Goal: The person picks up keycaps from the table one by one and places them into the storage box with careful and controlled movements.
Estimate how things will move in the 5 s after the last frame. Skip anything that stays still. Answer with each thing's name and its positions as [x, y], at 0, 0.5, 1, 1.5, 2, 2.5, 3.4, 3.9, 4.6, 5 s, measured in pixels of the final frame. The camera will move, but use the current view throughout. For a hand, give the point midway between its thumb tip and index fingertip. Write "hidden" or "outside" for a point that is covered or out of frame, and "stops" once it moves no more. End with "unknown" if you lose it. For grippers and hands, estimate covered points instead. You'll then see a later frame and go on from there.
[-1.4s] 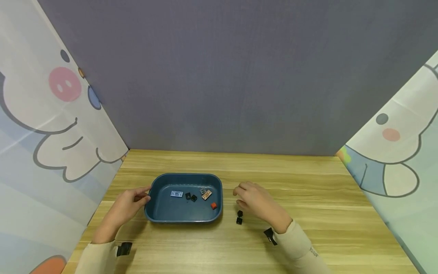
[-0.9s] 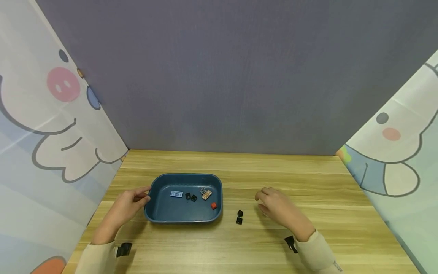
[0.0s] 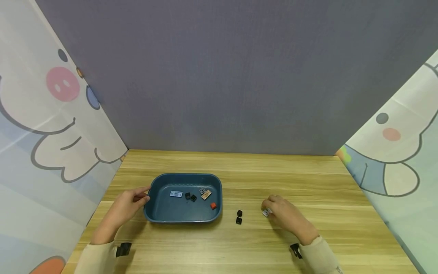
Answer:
white keycap: [266, 213] [264, 211] [260, 209] [243, 196] [224, 190] [215, 191] stops
right hand: [267, 219] [265, 217] [261, 214] [244, 201] [224, 194] [214, 194] [213, 193] [214, 194] [236, 204] [241, 212]

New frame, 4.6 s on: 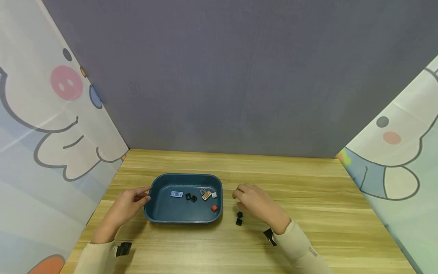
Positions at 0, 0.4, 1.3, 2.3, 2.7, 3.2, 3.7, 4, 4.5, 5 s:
black keycap: [240, 215] [240, 215] [239, 214] [233, 201] [224, 196] [216, 199] stops
right hand: [236, 205] [241, 213] [241, 218] [234, 205] [223, 201] [217, 198] [222, 200] [228, 207] [239, 219] [241, 223]

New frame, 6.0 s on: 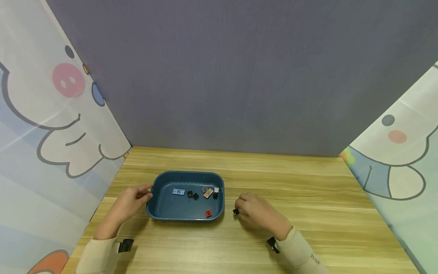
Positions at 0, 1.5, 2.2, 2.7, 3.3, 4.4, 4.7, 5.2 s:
black keycap: [236, 212] [215, 210] stops
white keycap: hidden hidden hidden hidden [273, 211] [259, 199] [243, 191] [215, 194]
right hand: [239, 216] [222, 202] [245, 202] [270, 208] [276, 216] [260, 205] [243, 196] [215, 197]

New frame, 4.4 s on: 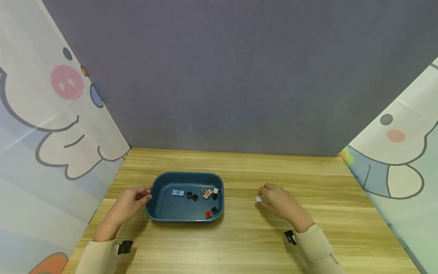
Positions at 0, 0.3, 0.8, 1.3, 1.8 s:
white keycap: [259, 199] [242, 192] [214, 194] [208, 194] [199, 203]
right hand: [259, 205] [242, 197] [214, 198] [207, 199] [208, 198]

